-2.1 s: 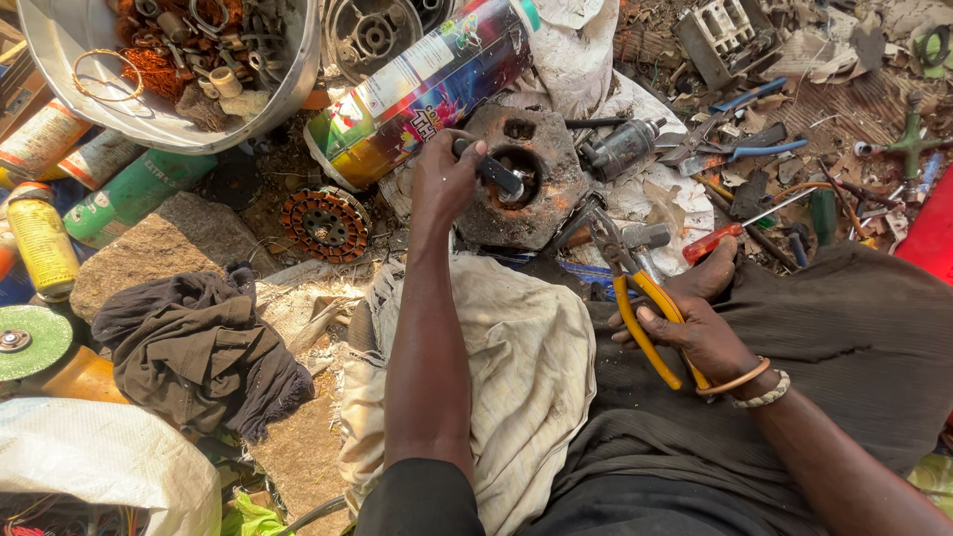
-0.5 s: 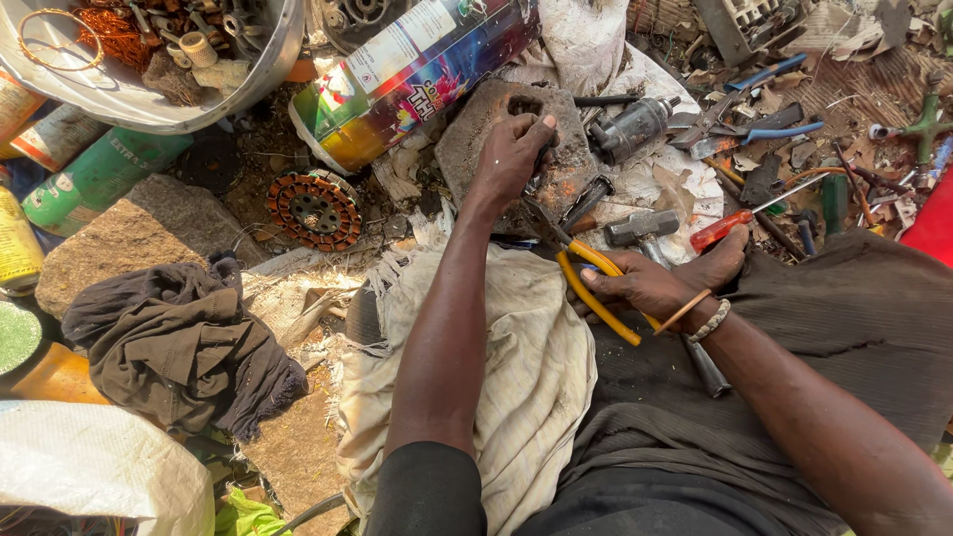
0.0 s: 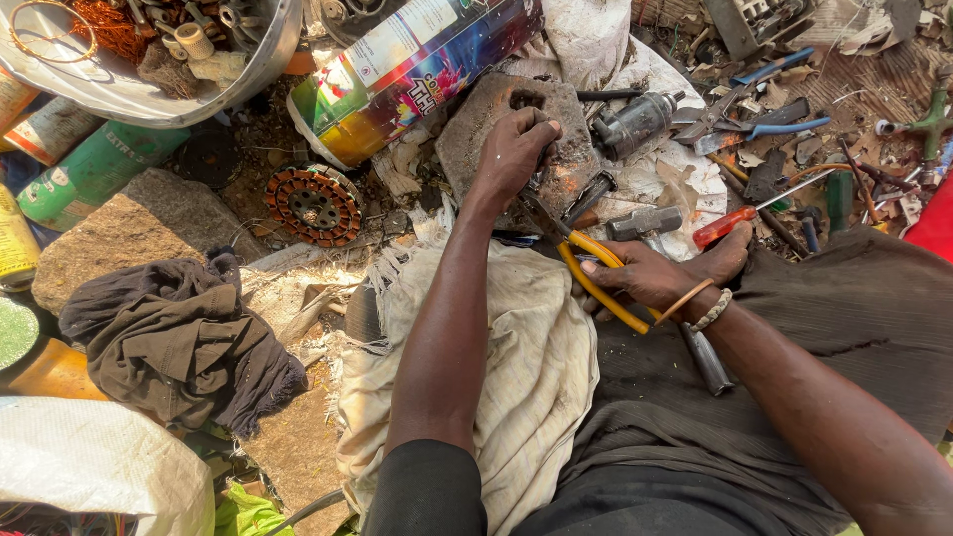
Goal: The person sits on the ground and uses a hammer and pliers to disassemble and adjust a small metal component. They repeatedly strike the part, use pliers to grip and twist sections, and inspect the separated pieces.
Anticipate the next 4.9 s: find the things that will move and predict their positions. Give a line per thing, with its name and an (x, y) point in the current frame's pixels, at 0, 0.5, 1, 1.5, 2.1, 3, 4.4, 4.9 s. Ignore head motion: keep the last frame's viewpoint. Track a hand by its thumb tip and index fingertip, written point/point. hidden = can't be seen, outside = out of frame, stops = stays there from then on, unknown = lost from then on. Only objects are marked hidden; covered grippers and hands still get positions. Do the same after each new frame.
yellow-handled pliers: (578, 253) (574, 260) (583, 252) (596, 258) (737, 206) (754, 204) stops
chrome faucet valve part: hidden hidden hidden (557, 191) (513, 182) (502, 174) (494, 169) (534, 205)
flat steel chisel: hidden hidden hidden hidden hidden hidden (604, 152) (623, 174)
left hand: (554, 127)/(551, 143) (550, 127)/(542, 150) (543, 113)/(538, 146) (546, 119)/(548, 151) (466, 121)/(476, 137) (498, 200)/(475, 179) (483, 175)/(480, 193) (488, 184)/(493, 194)
right hand: (586, 266)/(575, 270) (570, 281)/(581, 280) (589, 288)/(594, 274) (612, 300)/(617, 273) (733, 230)/(748, 207) (771, 140)/(757, 102) (634, 178)/(643, 202) (635, 227)/(627, 243)

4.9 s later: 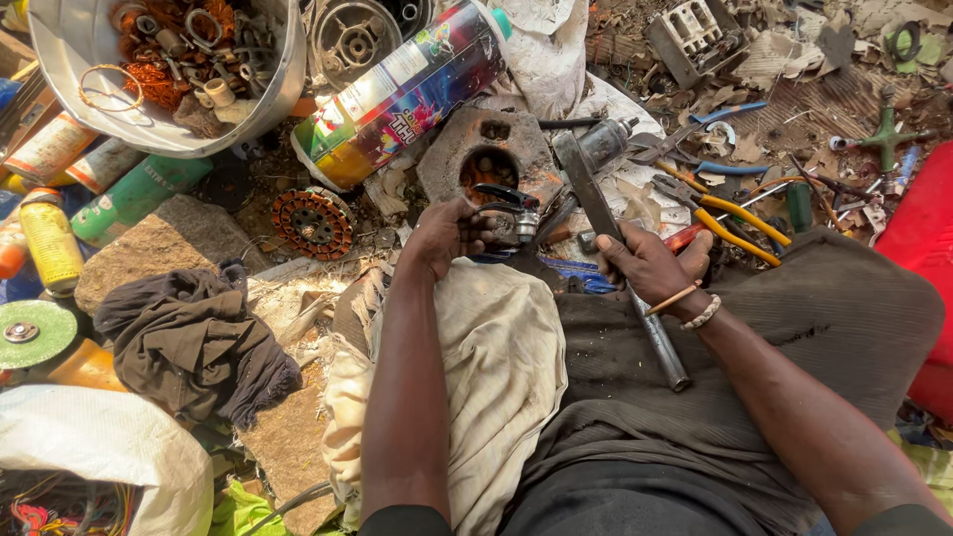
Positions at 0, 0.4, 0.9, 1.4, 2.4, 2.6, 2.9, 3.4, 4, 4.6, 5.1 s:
chrome faucet valve part: (511, 223) (519, 216) (516, 207) (520, 215) (505, 209) (504, 209) (499, 225) (519, 215) (515, 206) (514, 203) (501, 188)
flat steel chisel: (590, 194) (573, 233) (594, 224) (609, 225) (582, 234) (581, 233) (587, 230) (601, 240) (601, 233) (559, 176) (509, 156)
left hand: (469, 205)/(474, 214) (461, 221)/(450, 212) (506, 228)/(494, 202) (502, 228)/(494, 216) (511, 219)/(499, 210) (521, 210)/(495, 197) (510, 212)/(499, 245) (512, 198)/(491, 217) (518, 206)/(508, 205) (511, 221)/(518, 181) (535, 184)/(520, 157)
right hand: (603, 240)/(599, 257) (591, 258)/(598, 246) (611, 253)/(620, 242) (628, 255)/(636, 239) (591, 251)/(601, 233) (592, 251)/(603, 235) (602, 250)/(610, 240) (617, 256)/(639, 239) (608, 245)/(627, 220) (557, 195)/(535, 169) (501, 138)/(468, 112)

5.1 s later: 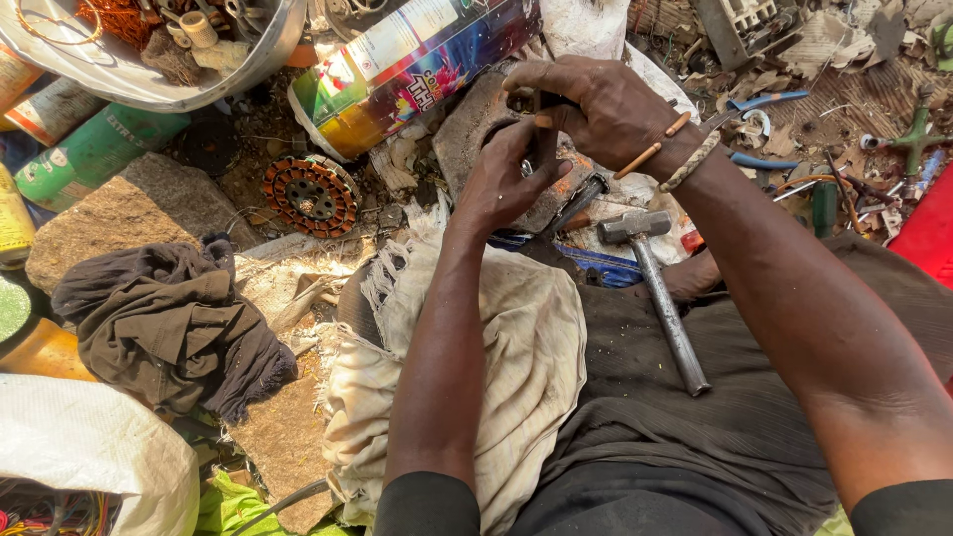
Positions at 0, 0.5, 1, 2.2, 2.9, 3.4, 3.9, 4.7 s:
chrome faucet valve part: (526, 168) hidden hidden hidden (514, 187) hidden hidden hidden
steel hammer: (663, 299) (663, 299) (713, 251) (633, 105) (685, 167) (679, 299) (625, 129) (627, 142)
flat steel chisel: (543, 134) (552, 133) (556, 135) (541, 129) (501, 120) (546, 143) (550, 147) (536, 154)
left hand: (566, 167)/(549, 134) (561, 164)/(557, 146) (558, 167)/(564, 147) (557, 161)/(562, 143) (532, 132)/(534, 121) (557, 170)/(556, 153) (552, 171)/(552, 153) (555, 168)/(546, 154)
right hand: (540, 114)/(508, 81) (622, 208)/(651, 192) (688, 234)/(691, 207) (611, 101)/(623, 73) (671, 160)/(673, 144) (644, 283)/(646, 273) (638, 120)/(653, 75) (623, 138)/(634, 119)

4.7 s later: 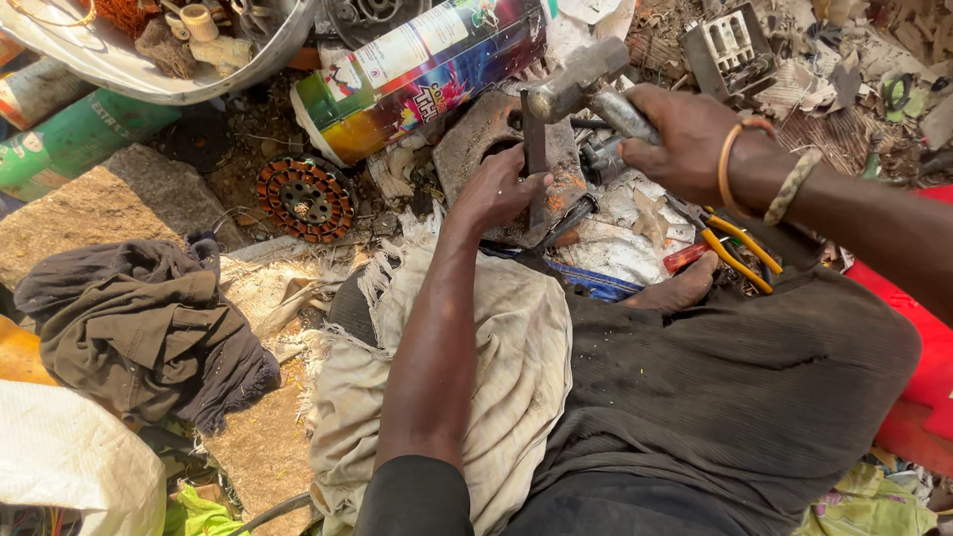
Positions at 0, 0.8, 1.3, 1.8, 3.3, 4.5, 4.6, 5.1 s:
chrome faucet valve part: hidden (526, 170) (518, 226) (511, 229) (528, 214) hidden hidden (551, 220)
steel hammer: (663, 146) (637, 275) (647, 290) (647, 290) (647, 290) (647, 290) (647, 290) (659, 312)
flat steel chisel: (535, 159) (529, 136) (477, 157) (476, 111) (593, 192) (585, 188) (585, 203) (595, 204)
left hand: (553, 174)/(543, 160) (535, 196)/(508, 181) (495, 145)/(486, 169) (492, 125)/(493, 128) (514, 226)/(515, 176) (560, 220)/(569, 178) (558, 223)/(564, 187) (563, 224)/(560, 189)
right hand: (627, 148)/(637, 131) (570, 234)/(595, 189) (530, 229)/(521, 203) (528, 227)/(535, 209) (591, 199)/(627, 179) (569, 221)/(595, 174) (606, 227)/(638, 174) (615, 274)/(622, 267)

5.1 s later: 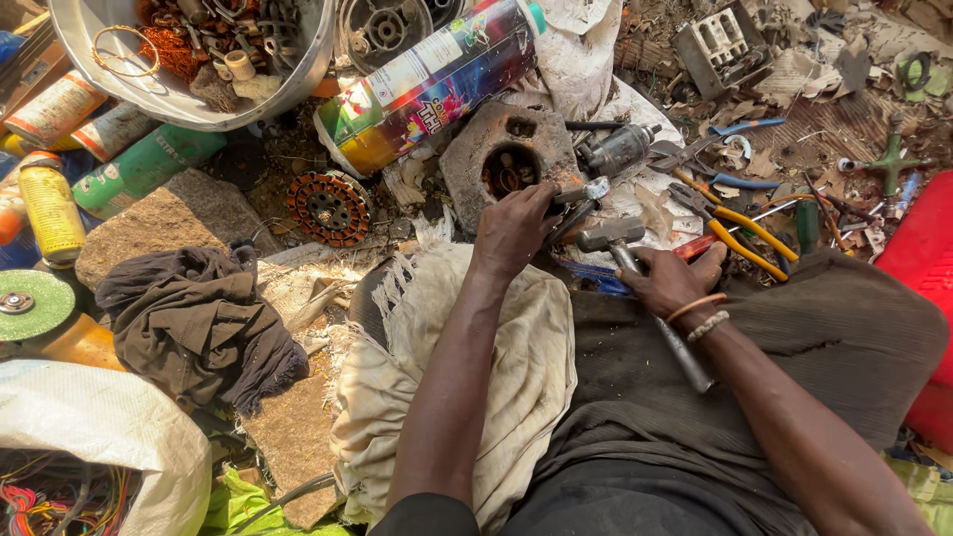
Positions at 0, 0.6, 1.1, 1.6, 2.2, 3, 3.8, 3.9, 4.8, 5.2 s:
chrome faucet valve part: (551, 217) hidden hidden hidden hidden (514, 216) (518, 213) (518, 213) (518, 226) (561, 239)
steel hammer: (652, 299) (691, 266) (690, 275) (719, 269) (651, 292) (625, 302) stops
flat steel chisel: (575, 194) (569, 221) (570, 224) (579, 213) (544, 218) (472, 149) (410, 196) stops
black plastic handle piece: hidden hidden hidden hidden hidden hidden (628, 231) (643, 218) hidden hidden
thin dark metal lever piece: hidden hidden hidden hidden hidden hidden hidden hidden (518, 182) (529, 256)
left hand: (559, 220)/(553, 186) (555, 217)/(554, 195) (559, 222)/(556, 195) (565, 227)/(558, 194) (554, 220)/(557, 200) (469, 140)/(469, 123) (537, 213)/(511, 171) (534, 215)/(509, 178) (511, 183)/(515, 182) (529, 274)/(522, 257)
right hand: (619, 270)/(628, 264) (664, 252)/(680, 193) (679, 272)/(691, 239) (686, 250)/(707, 224) (628, 277)/(644, 245) (568, 208)/(560, 173) (617, 229)/(616, 217) (635, 219)/(633, 210) (626, 265)/(617, 250) (632, 226)/(603, 213)

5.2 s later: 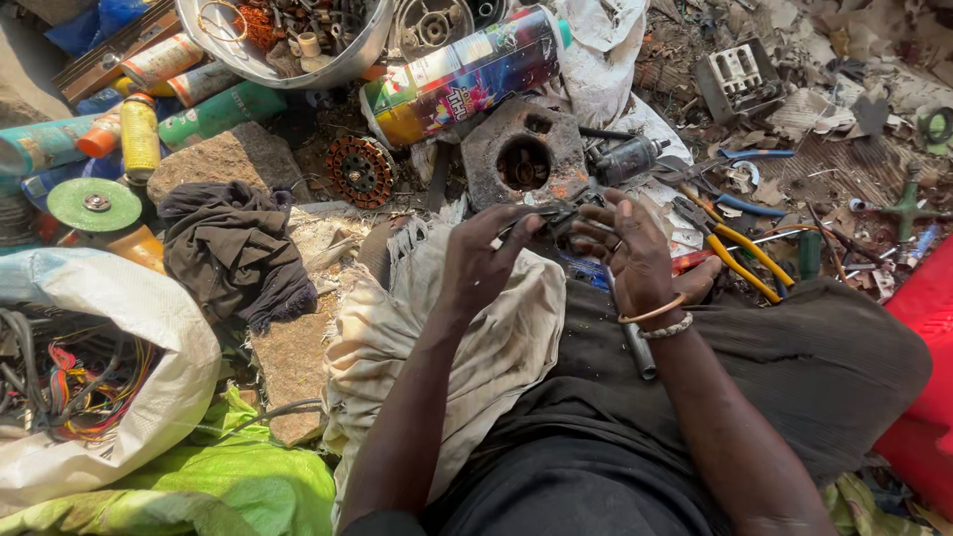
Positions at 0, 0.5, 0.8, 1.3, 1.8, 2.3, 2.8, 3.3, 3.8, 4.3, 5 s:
yellow-handled pliers: (725, 243) (725, 243) (725, 243) (725, 243) (725, 243) (725, 243) (725, 243) (725, 243) (723, 216) (626, 207) (672, 254)
chrome faucet valve part: (560, 217) (522, 207) (560, 229) (624, 238) (656, 218) (657, 207) (688, 229) (532, 276) (510, 277) (488, 303) (624, 228)
cream cloth rag: (454, 350) (454, 350) (454, 350) (454, 350) (460, 328) (440, 344) (508, 387) (524, 363) stops
left hand: (521, 234)/(519, 223) (177, 470)/(158, 475) (462, 316)/(451, 298) (626, 239)/(606, 237) (495, 398)/(499, 391) (513, 428)/(484, 386) (647, 410)/(634, 376) (528, 262)/(540, 267) (487, 264)/(514, 261) (468, 283)/(496, 279) (647, 258)/(631, 209)
right hand: (622, 208)/(603, 199) (522, 222)/(519, 183) (556, 257)/(556, 215) (623, 257)/(637, 215) (660, 244)/(675, 200) (669, 236)/(676, 196) (703, 252)/(710, 211) (584, 269)/(580, 239) (717, 231)/(732, 214) (624, 209)/(634, 204) (678, 290)/(645, 250)

